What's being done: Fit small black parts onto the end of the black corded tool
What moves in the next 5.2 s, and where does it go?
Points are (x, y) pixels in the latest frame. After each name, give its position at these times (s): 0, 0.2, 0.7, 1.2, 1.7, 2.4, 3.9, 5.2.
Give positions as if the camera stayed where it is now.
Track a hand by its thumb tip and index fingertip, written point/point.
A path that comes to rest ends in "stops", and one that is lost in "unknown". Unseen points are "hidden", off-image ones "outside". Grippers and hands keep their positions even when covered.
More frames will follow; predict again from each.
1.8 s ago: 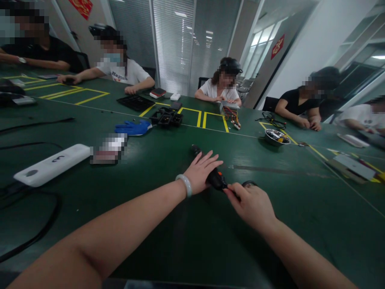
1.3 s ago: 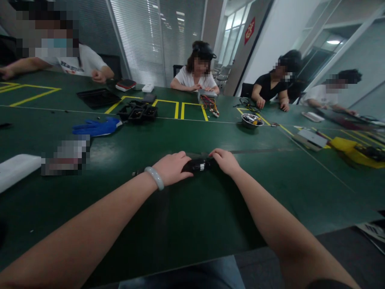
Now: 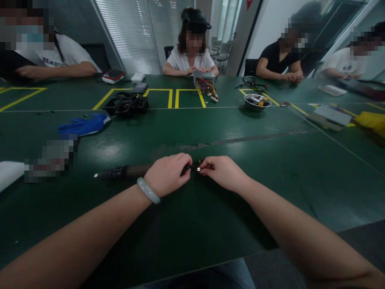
right hand: (203, 172)/(200, 171) (202, 170)/(201, 169) (202, 171)/(202, 171) (201, 172)/(200, 171) (195, 167)/(194, 168) (196, 169)/(193, 168) (202, 167)/(205, 169) (200, 168)/(202, 170)

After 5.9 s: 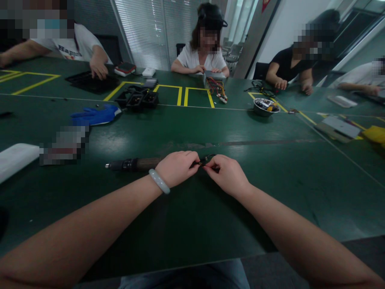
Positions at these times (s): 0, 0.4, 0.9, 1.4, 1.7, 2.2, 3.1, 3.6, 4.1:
right hand: (208, 168)/(210, 171) (207, 167)/(209, 169) (207, 169)/(208, 171) (205, 168)/(205, 168) (206, 169)/(205, 168) (206, 168)/(205, 169) (206, 164)/(204, 163) (205, 161)/(202, 155) (205, 161)/(197, 159)

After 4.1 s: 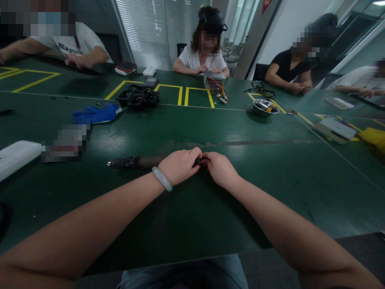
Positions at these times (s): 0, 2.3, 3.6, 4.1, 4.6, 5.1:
black corded electric screwdriver: (158, 162) (307, 147) (165, 166) (166, 163) stops
left hand: (199, 166)/(200, 158) (203, 195)/(205, 192) (195, 168)/(211, 148) (200, 170)/(203, 159) (205, 172)/(207, 163) (208, 168)/(208, 161)
right hand: (206, 160)/(198, 158) (307, 151)/(329, 152) (199, 172)/(202, 149) (222, 161)/(223, 155) (221, 155)/(222, 150) (234, 157)/(235, 163)

